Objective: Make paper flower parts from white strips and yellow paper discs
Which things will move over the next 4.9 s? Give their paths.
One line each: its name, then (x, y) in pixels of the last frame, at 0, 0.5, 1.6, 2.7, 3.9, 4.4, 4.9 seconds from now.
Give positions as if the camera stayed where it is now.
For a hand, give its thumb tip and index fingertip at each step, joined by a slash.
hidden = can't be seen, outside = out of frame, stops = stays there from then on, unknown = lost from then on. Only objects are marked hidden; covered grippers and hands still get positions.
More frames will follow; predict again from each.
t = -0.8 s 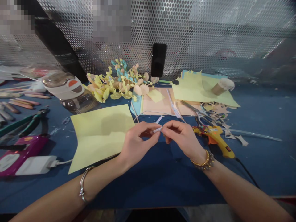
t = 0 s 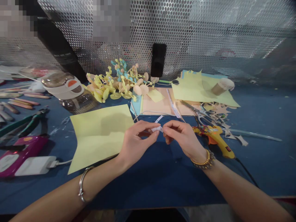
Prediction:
left hand: (157, 132)/(160, 126) (158, 133)/(160, 126) (159, 130)/(159, 132) (159, 128)/(158, 130) (158, 128)/(157, 132) stops

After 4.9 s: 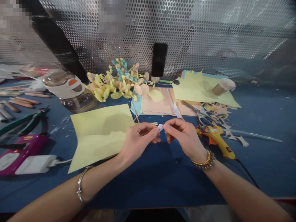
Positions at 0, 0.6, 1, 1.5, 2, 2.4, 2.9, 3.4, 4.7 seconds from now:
left hand: (160, 129)/(159, 132) (160, 130)/(161, 132) (159, 128)/(160, 132) (163, 133)/(161, 126) (158, 132)/(158, 128) (162, 130)/(160, 129) (159, 126)/(160, 129) (159, 127)/(159, 130) (159, 129)/(160, 132)

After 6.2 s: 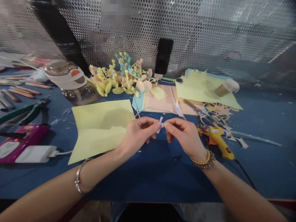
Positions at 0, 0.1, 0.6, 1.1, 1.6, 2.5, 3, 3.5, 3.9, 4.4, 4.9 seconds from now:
white paper strip: (160, 124) (160, 124) (162, 127) (163, 124) (163, 128) (164, 128) (163, 129) (163, 128) (163, 129) (163, 128) (168, 135)
left hand: (162, 124)/(160, 128) (161, 123)/(160, 127) (162, 128)/(160, 132) (162, 126)/(162, 122) (162, 130)/(164, 125) (163, 127)/(163, 127) (162, 131)/(165, 126) (163, 130)/(163, 127) (163, 128)/(161, 125) (162, 126)/(161, 127) (161, 125)/(160, 129)
right hand: (164, 125)/(163, 129) (163, 125)/(163, 130) (164, 127)/(165, 131) (163, 127)/(164, 130) (163, 129)/(163, 131) (164, 128)/(165, 132) (165, 128)/(165, 133) (164, 129)/(165, 132) (163, 129)/(165, 133) (163, 127)/(164, 131) (163, 132)/(161, 132)

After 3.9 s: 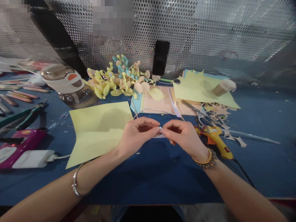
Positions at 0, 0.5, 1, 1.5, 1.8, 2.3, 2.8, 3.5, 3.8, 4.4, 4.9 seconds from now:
white paper strip: (160, 130) (161, 129) (166, 136) (167, 151) (166, 154) (137, 121) (147, 114) (154, 119) (157, 120) (161, 128) (162, 132)
left hand: (160, 129)/(159, 126) (160, 127)/(159, 128) (159, 126)/(158, 130) (160, 129)/(160, 133) (161, 130)/(160, 127) (159, 126)/(159, 128) (158, 125)/(157, 130) (157, 129)/(159, 126) (158, 129)/(160, 126) (159, 126)/(160, 128) (160, 129)/(162, 126)

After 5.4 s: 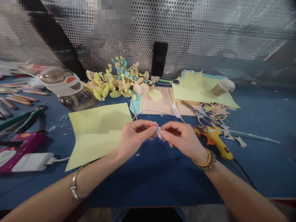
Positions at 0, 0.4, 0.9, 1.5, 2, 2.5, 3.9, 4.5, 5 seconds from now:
white paper strip: (159, 132) (159, 132) (164, 136) (181, 149) (145, 115) (145, 115) (160, 130) (163, 135) (163, 136)

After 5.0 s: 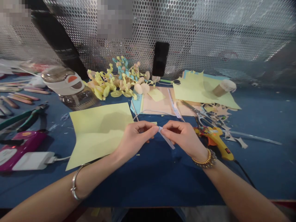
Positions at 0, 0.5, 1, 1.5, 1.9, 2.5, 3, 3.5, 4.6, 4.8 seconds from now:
white paper strip: (164, 136) (169, 142) (160, 124) (152, 119) (152, 119) (150, 118) (160, 128) (161, 134) (167, 140) (163, 132)
right hand: (160, 131)/(163, 136) (159, 131)/(159, 132) (160, 131)/(159, 132) (160, 131)/(162, 135) (159, 132)/(160, 133) (160, 128)/(162, 132) (160, 130)/(161, 133) (161, 128)/(159, 130) (159, 134)/(158, 133) (158, 135)/(159, 134)

